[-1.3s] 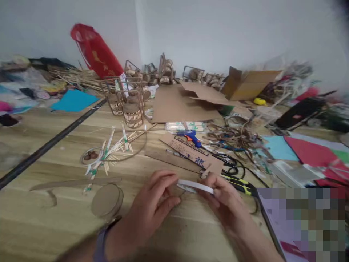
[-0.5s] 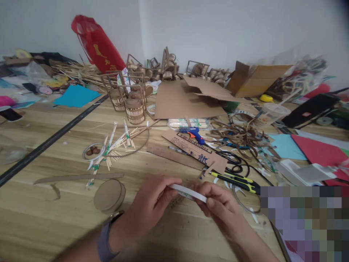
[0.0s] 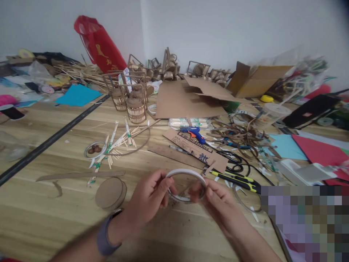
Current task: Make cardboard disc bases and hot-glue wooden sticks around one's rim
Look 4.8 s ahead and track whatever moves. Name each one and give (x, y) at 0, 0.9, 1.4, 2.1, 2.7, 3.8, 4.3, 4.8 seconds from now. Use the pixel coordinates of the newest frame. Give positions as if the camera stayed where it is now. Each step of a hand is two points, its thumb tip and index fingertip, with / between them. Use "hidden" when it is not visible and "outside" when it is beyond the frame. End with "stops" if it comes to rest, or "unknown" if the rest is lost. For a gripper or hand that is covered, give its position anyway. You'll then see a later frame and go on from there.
white double-sided tape roll: (186, 186) (187, 197) (187, 191) (214, 186) (214, 258) (187, 244) (187, 247) (188, 247)
narrow corrugated cardboard strip: (191, 188) (191, 188) (191, 188) (191, 188) (185, 219) (220, 221) (218, 220) (217, 221)
left hand: (172, 176)/(172, 189) (184, 192)/(181, 213) (178, 195)/(184, 191) (176, 199)/(176, 185) (167, 221)/(168, 227) (150, 220)/(160, 218) (150, 219)/(158, 221) (152, 219)/(157, 227)
right hand: (206, 190)/(193, 195) (195, 193)/(183, 189) (186, 198)/(181, 195) (211, 184)/(210, 187) (199, 238)/(200, 244) (173, 215)/(172, 224) (172, 215)/(170, 223) (171, 213)/(170, 221)

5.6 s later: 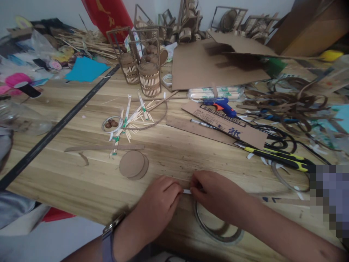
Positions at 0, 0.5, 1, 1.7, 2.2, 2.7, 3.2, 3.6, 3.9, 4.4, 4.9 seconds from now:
white double-sided tape roll: (219, 218) (218, 218) (252, 212) (274, 225) (274, 228) (275, 230) (275, 231) (274, 228) (293, 231) (300, 229) (304, 233)
narrow corrugated cardboard strip: (261, 198) (261, 198) (215, 194) (225, 194) (225, 193) (224, 193) (223, 193) (229, 194) (231, 197) stops
left hand: (179, 191)/(183, 198) (180, 192)/(184, 200) (179, 194)/(185, 199) (179, 191)/(186, 199) (177, 194)/(188, 196) (176, 196)/(192, 192) (208, 205)/(213, 195) (213, 203)/(218, 198) (195, 202)/(208, 196) (192, 201)/(206, 196) (191, 201)/(207, 197)
right hand: (197, 185)/(195, 193) (197, 184)/(195, 192) (222, 190)/(228, 202) (234, 190)/(239, 200) (236, 191)/(240, 200) (235, 189)/(241, 200) (234, 188)/(240, 199) (235, 187)/(236, 198) (248, 194)/(251, 207) (254, 195)/(257, 203) (259, 195)/(260, 202)

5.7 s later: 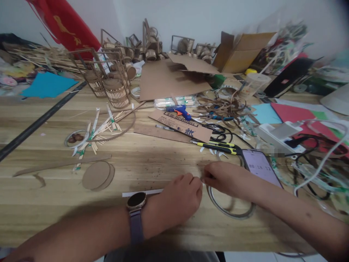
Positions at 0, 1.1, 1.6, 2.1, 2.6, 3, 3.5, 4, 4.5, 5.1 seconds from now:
white double-sided tape roll: (231, 198) (241, 196) (240, 196) (238, 197) (236, 192) (234, 187) (234, 187) (234, 187) (234, 187) (234, 191)
narrow corrugated cardboard strip: (158, 191) (157, 191) (162, 194) (166, 197) (177, 187) (177, 187) (158, 189) (185, 176) (195, 171) (196, 183)
round cardboard disc: (96, 175) (96, 175) (96, 175) (116, 180) (147, 189) (187, 182) (186, 180) (185, 179) (193, 176) hidden
left hand: (195, 194)/(197, 190) (195, 194)/(202, 185) (141, 182)/(145, 175) unknown
right hand: (207, 178)/(209, 184) (214, 178)/(217, 183) unknown

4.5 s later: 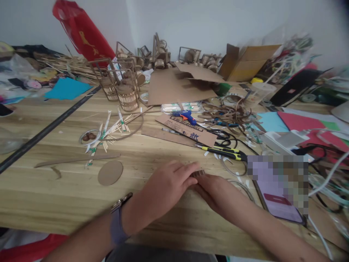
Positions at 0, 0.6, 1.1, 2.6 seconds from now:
white double-sided tape roll: (239, 191) (238, 194) (238, 197) (197, 170)
narrow corrugated cardboard strip: (199, 173) (200, 186) (202, 188) (113, 187)
round cardboard disc: (197, 177) hidden hidden (165, 155)
left hand: (197, 180)/(201, 168) (189, 180)/(192, 182) (188, 182)/(191, 185) (179, 169)/(181, 174)
right hand: (193, 183)/(189, 188) (206, 188)/(203, 186) (222, 188)/(220, 191) (189, 171)/(189, 166)

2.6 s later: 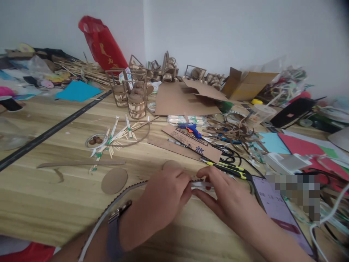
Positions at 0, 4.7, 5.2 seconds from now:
white double-sided tape roll: (210, 188) (195, 187) (195, 187)
left hand: (188, 184)/(189, 189) (170, 198)/(178, 191) (171, 200)/(178, 194)

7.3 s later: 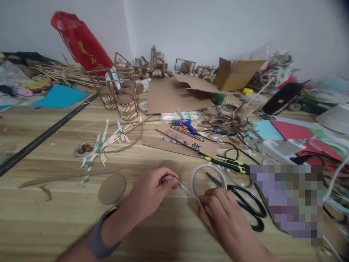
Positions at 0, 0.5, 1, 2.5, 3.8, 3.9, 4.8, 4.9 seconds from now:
white double-sided tape roll: (208, 183) (209, 186) (200, 184) (195, 184) stops
narrow corrugated cardboard strip: (166, 178) (124, 176) (120, 184) (196, 160) (187, 166) (188, 163) (200, 156) (205, 158)
left hand: (175, 178)/(178, 183) (172, 180)/(175, 164) (168, 180)/(174, 165) (168, 157)/(166, 159) (165, 167)/(167, 168) (162, 163)/(166, 166) (168, 160)/(164, 172) (171, 162)/(169, 173)
right hand: (202, 199)/(199, 205) (202, 201)/(204, 209) (193, 199)/(198, 207) (201, 167)/(195, 150) (219, 149)/(207, 153) (222, 149)/(208, 157) unknown

